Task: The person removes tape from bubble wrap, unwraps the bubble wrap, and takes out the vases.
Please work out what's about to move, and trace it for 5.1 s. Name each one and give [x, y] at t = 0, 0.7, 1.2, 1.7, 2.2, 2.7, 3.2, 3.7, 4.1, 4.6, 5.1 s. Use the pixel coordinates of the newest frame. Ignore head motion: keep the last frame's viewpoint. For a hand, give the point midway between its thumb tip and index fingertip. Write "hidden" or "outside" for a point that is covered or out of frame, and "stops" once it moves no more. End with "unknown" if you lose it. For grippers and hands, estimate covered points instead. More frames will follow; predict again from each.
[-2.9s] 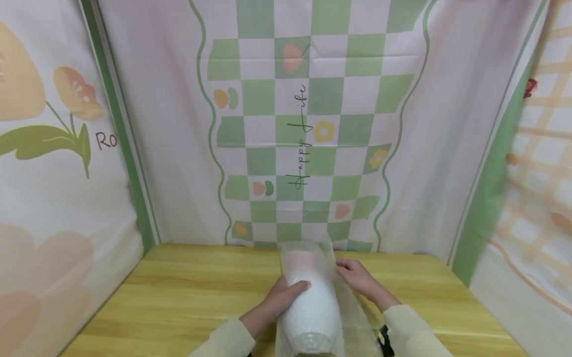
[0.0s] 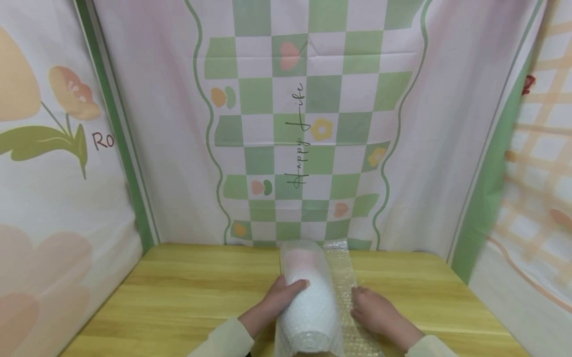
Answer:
right hand: [365, 302] [359, 306] [357, 309] stops

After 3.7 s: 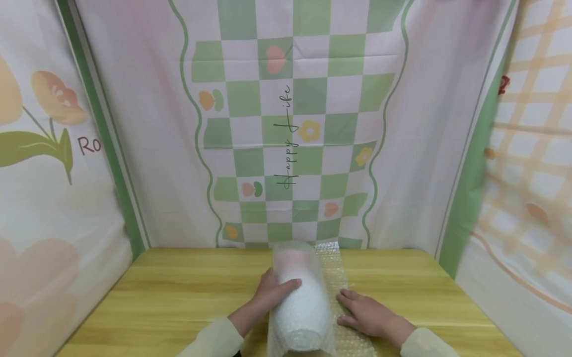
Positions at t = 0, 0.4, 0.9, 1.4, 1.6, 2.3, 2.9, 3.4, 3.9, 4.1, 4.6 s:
left hand: [299, 273] [298, 270] [306, 271] [310, 274] [314, 276] [326, 287] [324, 286] [319, 283] [311, 280] stops

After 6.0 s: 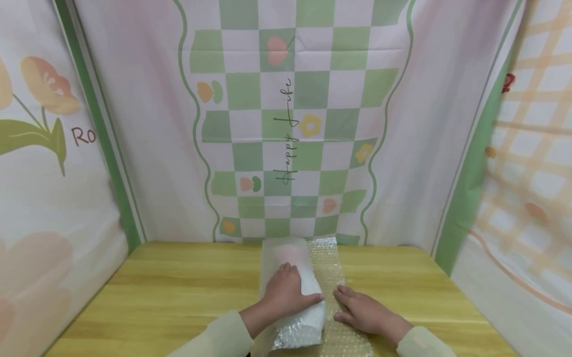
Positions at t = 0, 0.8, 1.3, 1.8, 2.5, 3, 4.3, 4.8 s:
clear bubble wrap sheet: [304, 298] [303, 298] [300, 299] [297, 298] [293, 299] [288, 300] [279, 299] [275, 300]
left hand: [319, 283] [314, 276] [302, 272] [287, 274] [269, 283] [260, 287] [225, 295] [212, 301]

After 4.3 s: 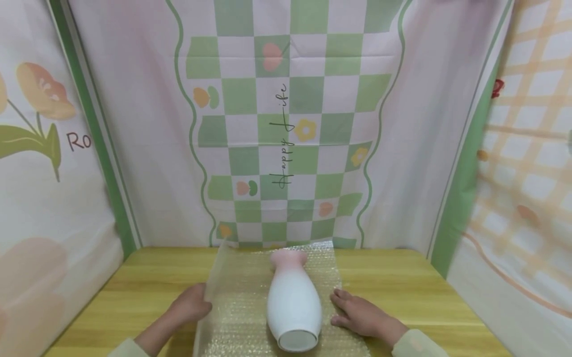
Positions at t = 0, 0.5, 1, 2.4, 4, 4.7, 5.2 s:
left hand: [221, 299] [208, 305] [203, 316] [214, 311] unknown

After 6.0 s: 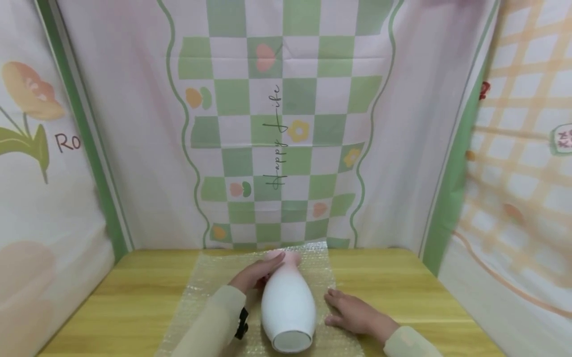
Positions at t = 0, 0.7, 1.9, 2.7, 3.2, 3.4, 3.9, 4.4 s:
white and pink vase: [288, 303] [289, 303] hidden [290, 304] [279, 291] [270, 282] [244, 264] [212, 249]

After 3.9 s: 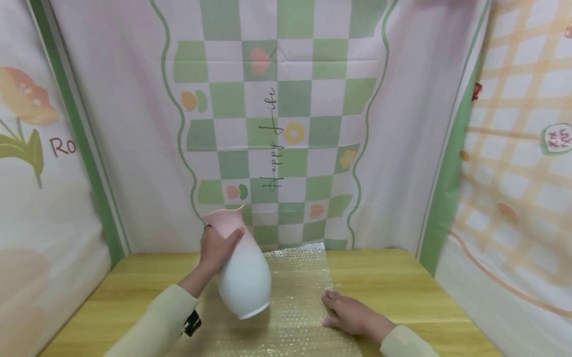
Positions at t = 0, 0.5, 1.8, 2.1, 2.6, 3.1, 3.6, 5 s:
white and pink vase: [240, 266] [209, 251] [137, 260] [129, 261] [114, 266] [107, 270] stops
left hand: [241, 229] [210, 219] [138, 230] [133, 233] [119, 239] [110, 244] stops

